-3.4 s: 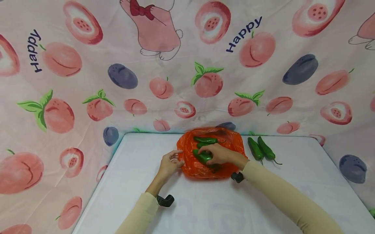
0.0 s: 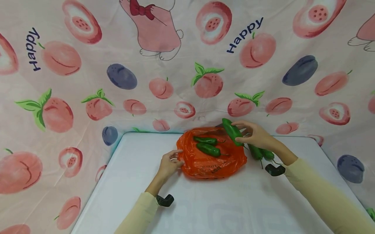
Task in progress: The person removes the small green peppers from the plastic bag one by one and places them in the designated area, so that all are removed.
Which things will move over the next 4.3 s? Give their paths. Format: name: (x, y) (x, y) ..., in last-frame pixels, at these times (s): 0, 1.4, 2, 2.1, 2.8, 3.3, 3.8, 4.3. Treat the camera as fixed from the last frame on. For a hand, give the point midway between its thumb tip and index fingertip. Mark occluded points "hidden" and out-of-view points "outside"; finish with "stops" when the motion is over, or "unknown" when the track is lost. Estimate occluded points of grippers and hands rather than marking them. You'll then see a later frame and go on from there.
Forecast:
large green pepper: (233, 132) (271, 138) (277, 140) (277, 140) (277, 146) (274, 149) stops
right hand: (234, 132) (271, 138) (276, 139) (277, 139) (275, 144) (273, 147) stops

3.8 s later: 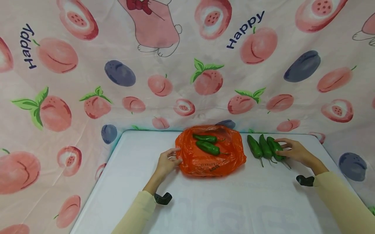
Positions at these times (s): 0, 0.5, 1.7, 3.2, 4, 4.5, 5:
right hand: (275, 146) (274, 146) (274, 146) (264, 128) (245, 125) (230, 129) (219, 136)

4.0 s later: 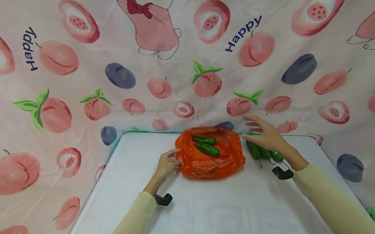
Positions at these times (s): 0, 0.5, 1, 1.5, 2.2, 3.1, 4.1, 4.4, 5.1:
right hand: (243, 127) (229, 130) (218, 137) (212, 143) (209, 148) stops

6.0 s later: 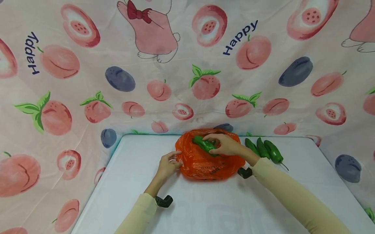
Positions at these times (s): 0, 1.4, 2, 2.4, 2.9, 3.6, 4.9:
large green pepper: (207, 146) (227, 154) (241, 160) (248, 165) (255, 170) (257, 177) (258, 179)
right hand: (207, 146) (229, 155) (243, 161) (249, 166) (256, 171) (258, 175) (258, 177)

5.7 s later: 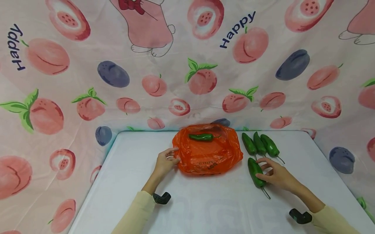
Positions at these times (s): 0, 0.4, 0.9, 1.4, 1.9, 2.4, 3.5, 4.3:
right hand: (256, 169) (258, 167) (258, 162) (252, 153) (241, 146) (230, 146) (208, 142) (203, 140)

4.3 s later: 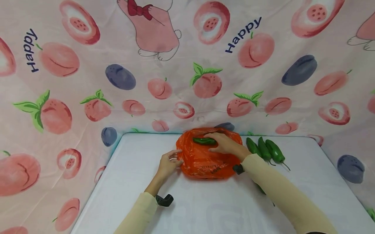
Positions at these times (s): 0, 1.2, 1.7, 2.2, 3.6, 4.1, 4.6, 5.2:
slender green pepper: (204, 140) (202, 142) (203, 142) (203, 144) (205, 142) (209, 142) (224, 144) (245, 148)
right hand: (207, 143) (204, 143) (204, 144) (205, 146) (208, 144) (213, 145) (227, 147) (248, 152)

